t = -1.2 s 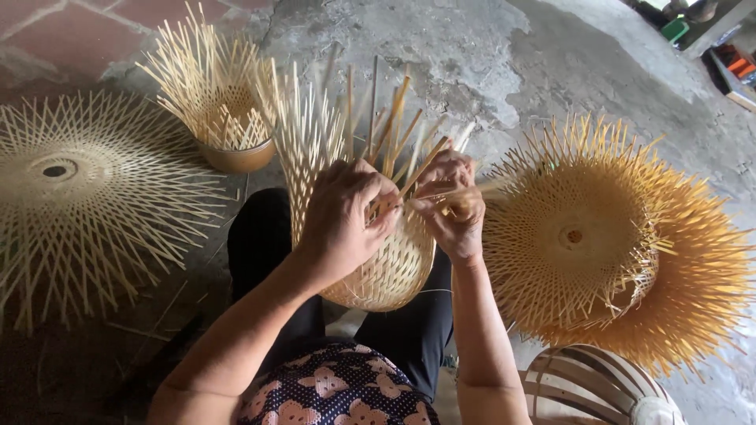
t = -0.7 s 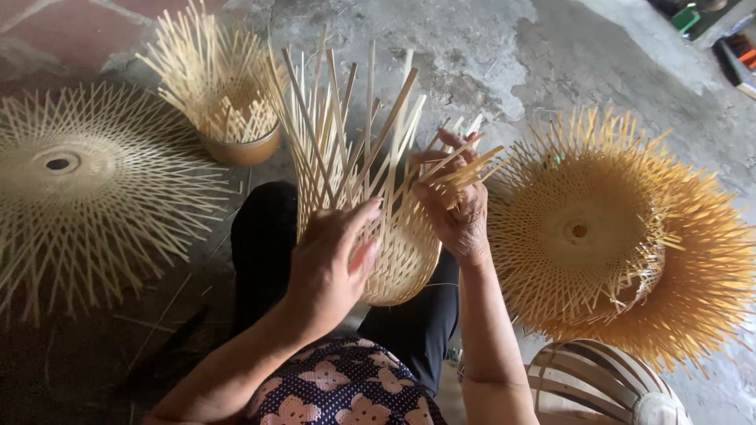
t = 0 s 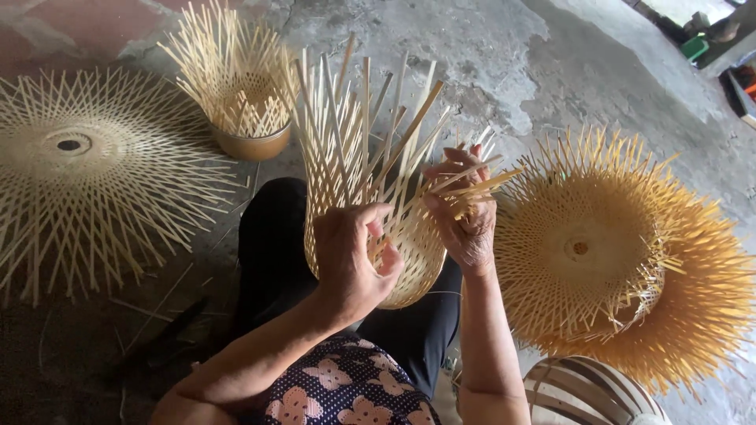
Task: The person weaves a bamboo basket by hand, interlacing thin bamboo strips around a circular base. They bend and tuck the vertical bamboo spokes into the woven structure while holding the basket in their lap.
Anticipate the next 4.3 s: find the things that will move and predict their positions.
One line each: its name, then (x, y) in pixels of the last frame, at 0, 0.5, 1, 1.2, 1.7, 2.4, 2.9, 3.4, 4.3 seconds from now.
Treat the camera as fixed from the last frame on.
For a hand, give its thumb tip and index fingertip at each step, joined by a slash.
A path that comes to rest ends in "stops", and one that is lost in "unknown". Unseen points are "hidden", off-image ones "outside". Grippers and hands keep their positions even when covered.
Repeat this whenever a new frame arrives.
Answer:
partly woven bamboo basket: (373, 215) (382, 214) (384, 218) (383, 219) (386, 216) (384, 215) (387, 221) stops
left hand: (389, 246)/(386, 208) (391, 250)/(389, 214) (394, 211)/(391, 185) (397, 215)/(391, 196) (403, 220)/(397, 198) (396, 257)/(389, 215) (386, 212)/(385, 174) (395, 210)/(392, 159) (394, 208)/(401, 167)
right hand: (424, 195)/(426, 181) (428, 200)/(440, 152) (416, 205)/(428, 198) (418, 205)/(430, 202) (420, 202)/(431, 198) (425, 195)/(429, 184) (412, 217)/(429, 182) (408, 217)/(419, 207) (405, 218)/(416, 208)

